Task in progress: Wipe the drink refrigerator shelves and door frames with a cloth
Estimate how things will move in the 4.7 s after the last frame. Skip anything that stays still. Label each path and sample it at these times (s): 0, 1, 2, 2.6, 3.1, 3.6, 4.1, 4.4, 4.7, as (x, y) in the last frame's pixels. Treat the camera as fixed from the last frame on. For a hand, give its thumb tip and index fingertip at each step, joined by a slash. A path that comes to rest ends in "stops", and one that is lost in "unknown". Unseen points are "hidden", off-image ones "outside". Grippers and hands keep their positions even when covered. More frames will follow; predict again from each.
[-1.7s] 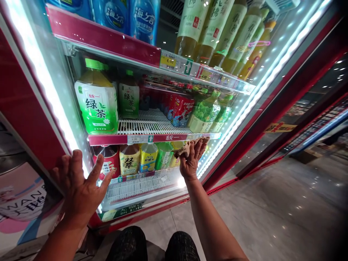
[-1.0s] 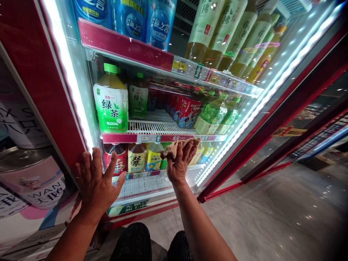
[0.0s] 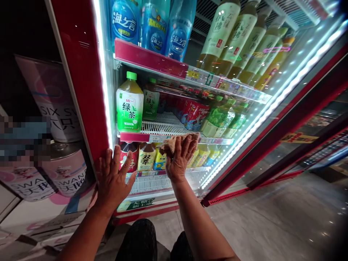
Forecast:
beige cleaning cloth: (178, 144) (143, 150) (130, 150) (148, 154) (162, 150) (171, 149) (174, 154) (179, 153) (195, 151)
left hand: (136, 171)/(132, 153) (128, 174)/(119, 155) (126, 180)/(112, 163) (130, 178)/(120, 160) (132, 177)/(126, 160) (134, 176)/(126, 159) (135, 176)/(133, 159) stops
right hand: (167, 154)/(176, 140) (139, 159)/(132, 147) (123, 169)/(113, 156) (144, 165)/(135, 153) (156, 162)/(154, 151) (164, 160)/(165, 149) (170, 161)/(171, 151) (175, 161)/(179, 150) (187, 157)/(197, 147)

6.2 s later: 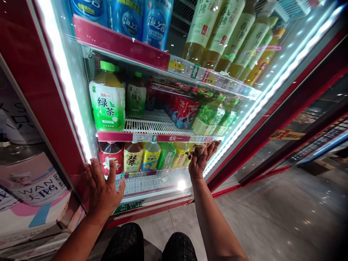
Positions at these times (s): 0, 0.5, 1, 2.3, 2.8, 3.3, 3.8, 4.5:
beige cleaning cloth: (201, 150) (200, 151) (209, 152) hidden (216, 155) (216, 157) (209, 152) (206, 155)
right hand: (195, 157)/(204, 146) (196, 156)/(204, 143) (204, 154)/(213, 142) unknown

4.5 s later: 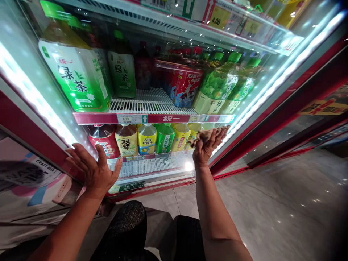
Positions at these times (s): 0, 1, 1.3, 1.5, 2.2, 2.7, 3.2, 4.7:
beige cleaning cloth: (208, 136) (188, 140) (173, 142) (186, 140) (165, 141) (166, 142) (150, 142) (115, 143)
left hand: (121, 161)/(98, 145) (119, 161)/(109, 147) (119, 160)/(108, 147) (119, 162)/(109, 147) (119, 161)/(110, 149) (118, 161)/(109, 149) (119, 162)/(108, 150) (100, 170)/(82, 154)
right hand: (198, 142)/(212, 131) (178, 147)/(184, 134) (169, 150)/(168, 138) (176, 147)/(182, 135) (157, 151)/(151, 141) (156, 151)/(153, 139) (145, 152)/(135, 144) (109, 157)/(92, 149)

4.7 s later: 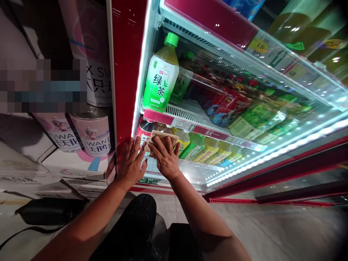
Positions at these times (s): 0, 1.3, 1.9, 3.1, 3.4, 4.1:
beige cleaning cloth: (164, 141) (150, 141) (163, 140) (191, 149) (194, 152) (199, 157)
left hand: (144, 159)/(146, 143) (131, 159)/(128, 143) (136, 160)/(134, 143) (140, 160)/(135, 143) (141, 160)/(136, 143) (147, 160)/(136, 143)
right hand: (156, 151)/(148, 141) (141, 152)/(131, 140) (155, 152)/(151, 141) (181, 157)/(185, 146) (184, 159)/(186, 148) (190, 162)/(195, 152)

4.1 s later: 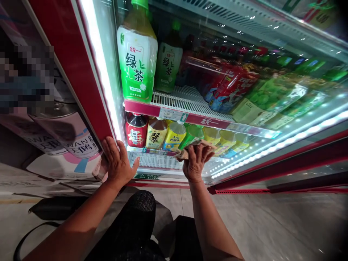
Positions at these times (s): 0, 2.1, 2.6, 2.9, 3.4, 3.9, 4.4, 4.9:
beige cleaning cloth: (195, 150) (238, 156) (246, 155) (251, 154) (248, 158) (247, 163) (235, 160) (219, 159)
left hand: (139, 157)/(120, 140) (144, 153)/(119, 137) (145, 152)/(118, 138) (144, 152)/(118, 137) (147, 152)/(119, 137) stops
right hand: (187, 156)/(189, 145) (226, 158)/(247, 149) unknown

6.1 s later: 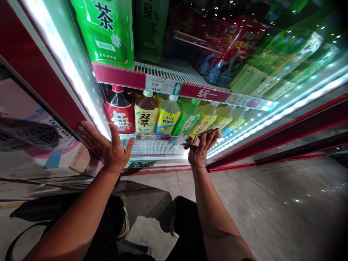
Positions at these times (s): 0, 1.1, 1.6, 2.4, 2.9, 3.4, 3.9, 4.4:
beige cleaning cloth: (200, 139) (172, 140) (168, 128) (149, 125) (130, 118) (115, 125) (125, 142) (139, 142)
left hand: (135, 139)/(113, 120) (138, 149)/(125, 134) (134, 148)/(128, 132) (122, 149)/(119, 132) (108, 149)/(93, 127) (110, 152)/(96, 133) (116, 156)/(106, 138) (129, 158)/(115, 141)
right hand: (192, 143)/(205, 131) (166, 146)/(162, 136) (155, 140)/(153, 126) (142, 139)/(132, 128) (125, 138)/(112, 124) (114, 143)/(98, 131) (124, 154)/(111, 149) (137, 152)/(124, 147)

